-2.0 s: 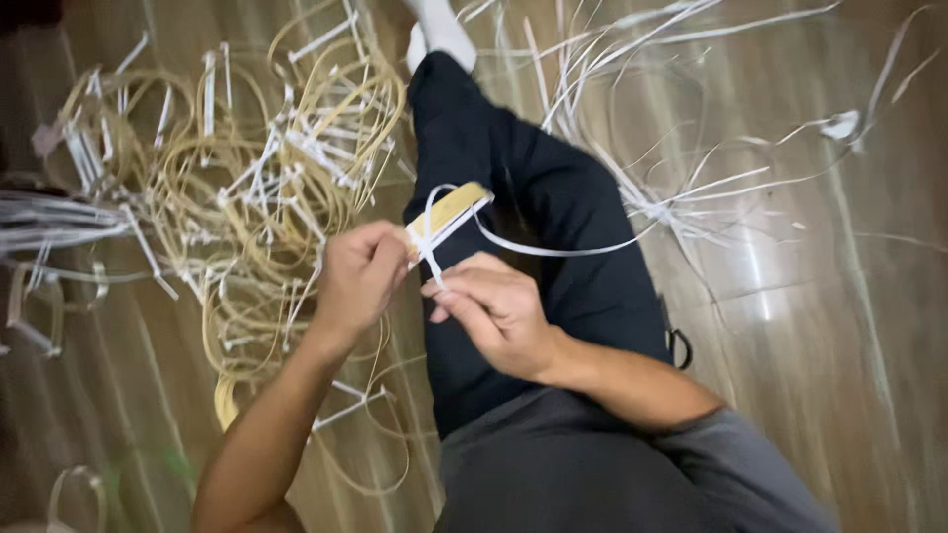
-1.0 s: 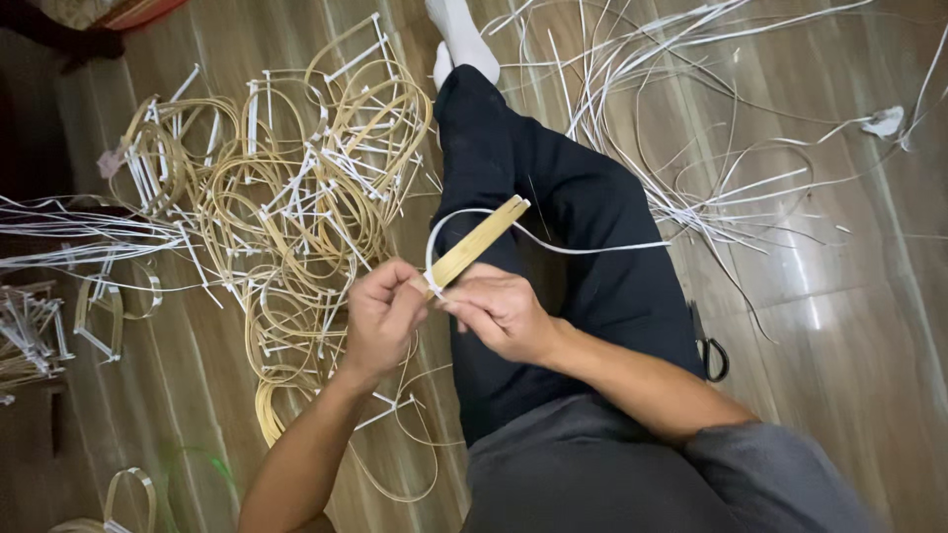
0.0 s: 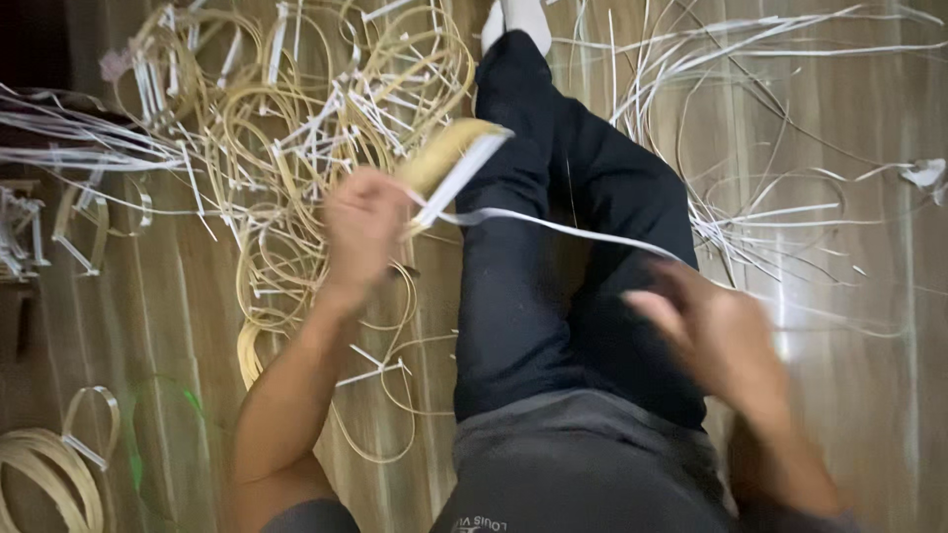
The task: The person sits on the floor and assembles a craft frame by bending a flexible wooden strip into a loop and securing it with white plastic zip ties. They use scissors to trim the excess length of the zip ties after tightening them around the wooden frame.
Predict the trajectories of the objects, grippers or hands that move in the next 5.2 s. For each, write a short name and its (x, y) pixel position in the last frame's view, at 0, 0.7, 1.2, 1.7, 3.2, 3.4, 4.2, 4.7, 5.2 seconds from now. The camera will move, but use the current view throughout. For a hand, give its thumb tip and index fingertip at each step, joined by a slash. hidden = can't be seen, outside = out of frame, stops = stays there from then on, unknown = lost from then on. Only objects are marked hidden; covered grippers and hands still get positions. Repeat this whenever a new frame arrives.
bent wooden loop frame with white crossbar: (449, 167) (493, 203) (547, 278) (464, 185) (430, 168) (522, 219) (525, 263) (502, 304) (501, 316)
long white plastic binding strip: (555, 228) (593, 295) (527, 261) (541, 194) (544, 229) (619, 283) (529, 259) (491, 289) (508, 307)
left hand: (397, 187)/(405, 200) (452, 238)/(449, 256) (490, 288)/(499, 305) (481, 279)/(484, 272) (387, 199)/(394, 206) (493, 266)/(473, 281) (474, 291)/(484, 308) (490, 332)/(496, 351) (499, 358)/(501, 375)
right hand: (637, 309)/(662, 276) (478, 276)/(472, 282) (479, 211)/(465, 213) (526, 304)/(529, 246) (641, 278)/(658, 264) (514, 299)/(517, 279) (460, 250)/(453, 239) (531, 325)/(529, 324) (541, 338)/(544, 353)

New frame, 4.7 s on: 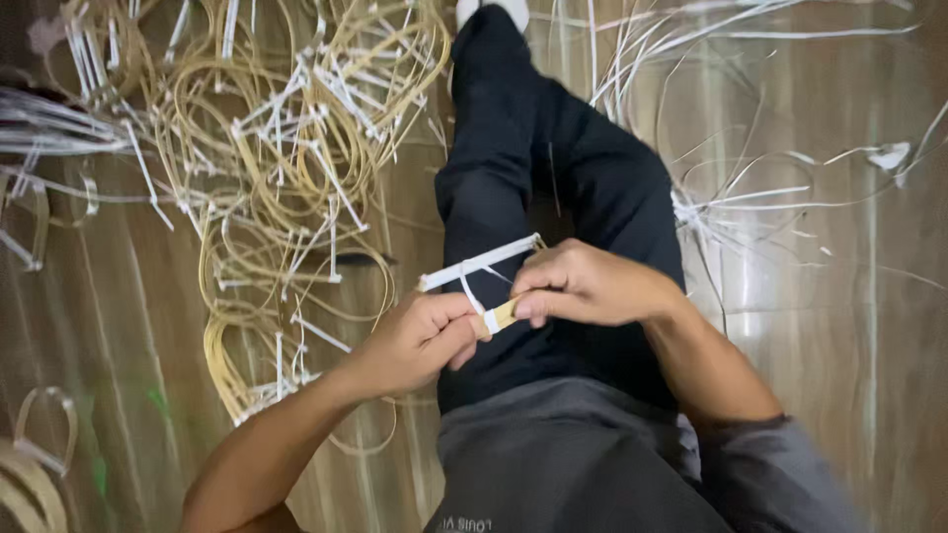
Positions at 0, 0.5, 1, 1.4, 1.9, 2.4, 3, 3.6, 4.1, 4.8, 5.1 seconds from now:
bent wooden loop frame with white crossbar: (489, 292) (487, 304) (478, 274) (389, 161) (342, 137) (457, 172) (481, 221) (496, 257) (519, 297) (437, 214) (416, 184)
long white plastic binding strip: (477, 275) (494, 294) (460, 289) (584, 269) (496, 251) (413, 316) (539, 361) (550, 378) (537, 341) (483, 326) (462, 315)
left hand: (477, 321)/(483, 340) (487, 348)/(490, 365) (481, 324)/(478, 340) (469, 269)/(459, 265) (454, 257)/(438, 267) (409, 218)/(405, 242) (434, 263)/(422, 275) (450, 282)/(446, 305) (475, 312)/(473, 327) (452, 290)/(456, 292) (468, 293)/(465, 292)
right hand: (520, 313)/(517, 311) (530, 325)/(532, 339) (483, 328)/(449, 290) (491, 326)/(470, 329) (518, 294)/(501, 308) (442, 336)/(435, 324) (484, 300)/(492, 253) (475, 294)/(463, 302) (451, 246)/(444, 252) (494, 337)/(483, 288) (462, 301)/(457, 275)

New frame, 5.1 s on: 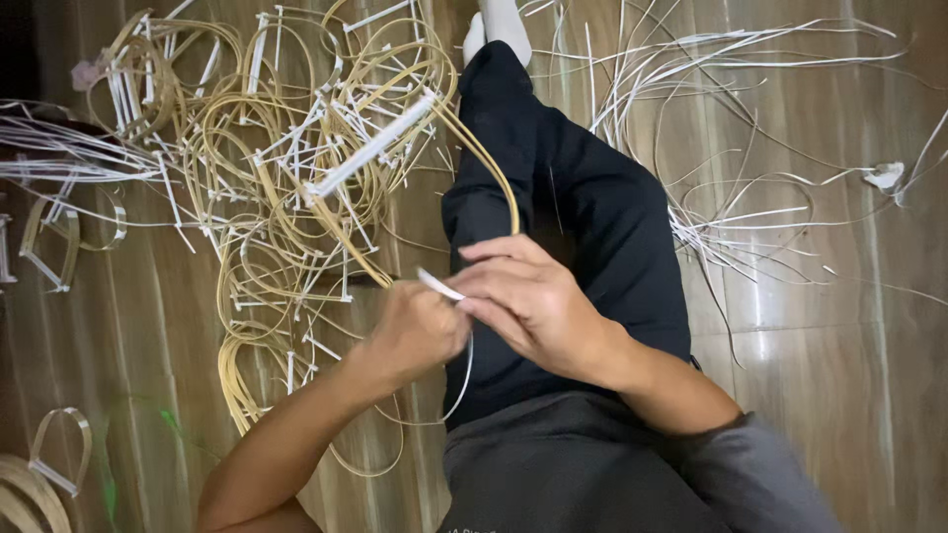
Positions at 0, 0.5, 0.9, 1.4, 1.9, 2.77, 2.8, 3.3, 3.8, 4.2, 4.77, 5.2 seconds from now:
bent wooden loop frame with white crossbar: (422, 200) (366, 171) (467, 225) (350, 171) (474, 229) (502, 269) (500, 277) (478, 272) (489, 269) (491, 269) (486, 260) (495, 277)
long white plastic binding strip: (462, 318) (478, 275) (441, 269) (471, 274) (563, 372) (427, 237) (430, 238) (445, 277) (449, 270) (421, 271) (518, 338) (606, 360)
left hand: (470, 303)/(467, 302) (449, 269)/(432, 275) (425, 267)/(420, 284) (317, 178)/(317, 201) (437, 276)/(427, 285) (463, 291)/(475, 306) (467, 293)/(478, 309) (442, 267)/(455, 288) (446, 271)/(459, 286) (458, 278)/(471, 260) (467, 263)/(458, 247) (485, 281)/(473, 259)
right hand: (463, 306)/(458, 280) (505, 303)/(498, 308) (461, 297)/(461, 291) (486, 386)/(479, 361) (465, 286)/(461, 294) (527, 337)/(517, 294) (533, 328)/(524, 287) (494, 300)/(493, 300) (494, 299)/(489, 297) (485, 291)/(480, 287) (511, 412)/(486, 388) (479, 218)/(480, 219)

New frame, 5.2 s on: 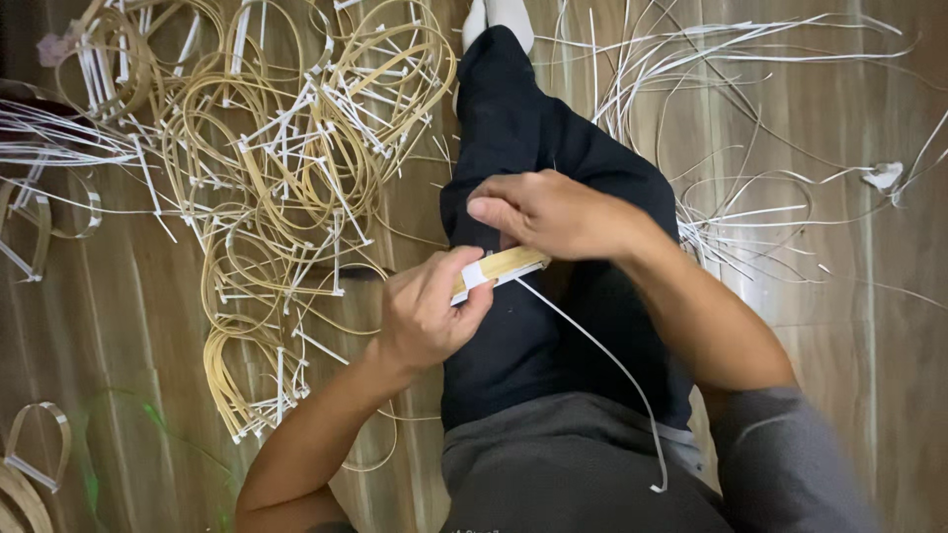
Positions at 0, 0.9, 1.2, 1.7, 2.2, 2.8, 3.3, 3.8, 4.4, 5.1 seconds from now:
bent wooden loop frame with white crossbar: (496, 269) (498, 263) (497, 262) (487, 264) (500, 264) (510, 274) (502, 273) (520, 284) (522, 291) (516, 281)
long white plastic binding strip: (610, 355) (518, 184) (588, 195) (600, 209) (615, 260) (581, 351) (566, 358) (654, 406) (597, 408) (495, 245)
left hand: (485, 274)/(475, 251) (488, 270)/(477, 251) (489, 270)/(479, 251) (482, 278)/(481, 256) (460, 274)/(463, 301) (474, 280)/(478, 297) (482, 293)/(473, 274) (500, 294)/(493, 273) (496, 301)/(488, 280) (482, 295)/(476, 278)
right hand: (480, 208)/(479, 209) (490, 268)/(523, 164) (526, 285)/(531, 245) (509, 287)/(493, 290) (513, 321)/(501, 317) (494, 331)/(475, 325) (483, 313)/(476, 304) (543, 289)/(524, 260) (615, 527)/(578, 492) (455, 249)/(443, 204)

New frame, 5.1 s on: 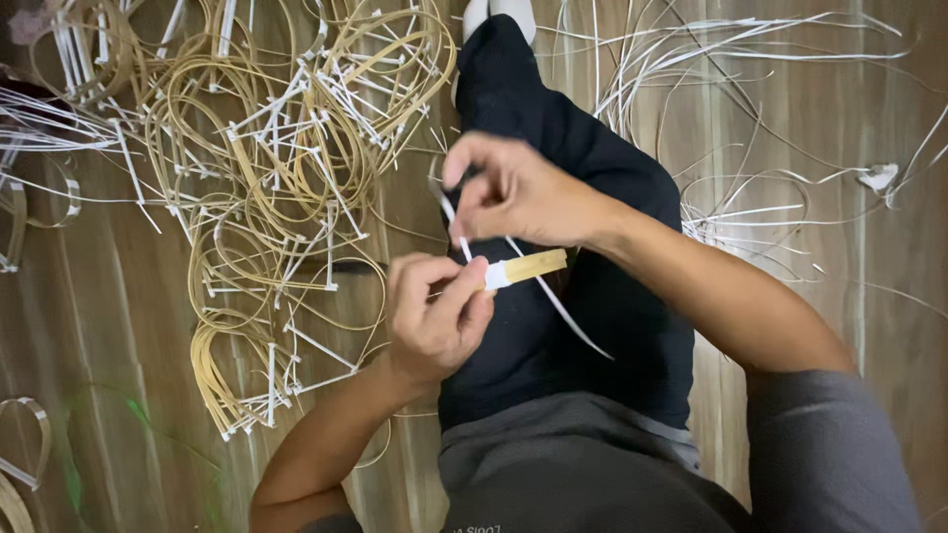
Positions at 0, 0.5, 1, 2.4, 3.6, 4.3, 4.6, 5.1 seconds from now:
bent wooden loop frame with white crossbar: (517, 271) (477, 267) (475, 268) (286, 208) (515, 264) (498, 237) stops
long white plastic binding strip: (496, 234) (496, 189) (509, 222) (492, 203) (794, 298) (766, 348) (747, 365) (720, 375)
left hand: (482, 285)/(477, 267) (468, 274)/(455, 249) (474, 273)/(460, 250) (249, 229)/(227, 224) (513, 273)/(505, 249) (485, 252)/(470, 228) (494, 248)/(473, 226) (498, 255)/(479, 228)
right hand: (456, 237)/(445, 192) (523, 300)/(517, 257) (524, 316)/(518, 270) (667, 190)/(668, 176) (540, 233)/(541, 177) (531, 259)/(544, 235) (522, 260)/(537, 248) (529, 262)/(530, 251)

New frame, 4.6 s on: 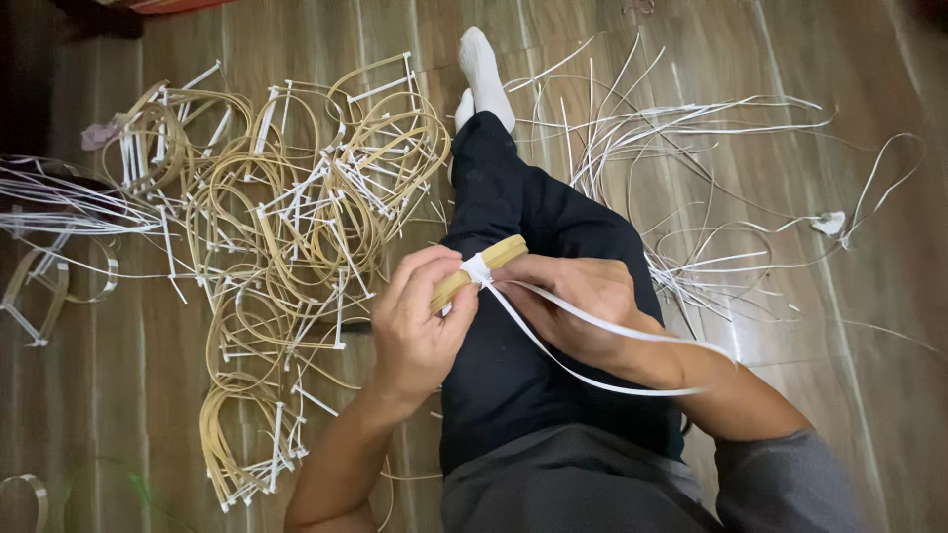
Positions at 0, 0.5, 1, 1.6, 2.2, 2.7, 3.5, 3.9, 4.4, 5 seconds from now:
bent wooden loop frame with white crossbar: (477, 269) (479, 271) (479, 271) (487, 274) (495, 274) (494, 274) (487, 280) (490, 279) (494, 280) (474, 291)
long white plastic binding strip: (681, 355) (667, 373) (667, 370) (683, 356) (691, 359) (686, 364) (653, 367) (670, 380) (649, 398) (626, 406)
left hand: (472, 281)/(453, 261) (475, 285)/(458, 262) (478, 283)/(463, 265) (490, 288)/(474, 267) (492, 286)/(477, 267) (494, 288)/(478, 267) (493, 290)/(479, 272) stops
right hand: (494, 286)/(504, 272) (502, 292)/(502, 281) (500, 282)/(533, 269) (508, 282)/(544, 267) (518, 282)/(557, 274) (523, 290)/(565, 290) (515, 288)/(539, 274) (516, 297)/(538, 270) (521, 301)/(529, 296) (551, 300)/(554, 292)

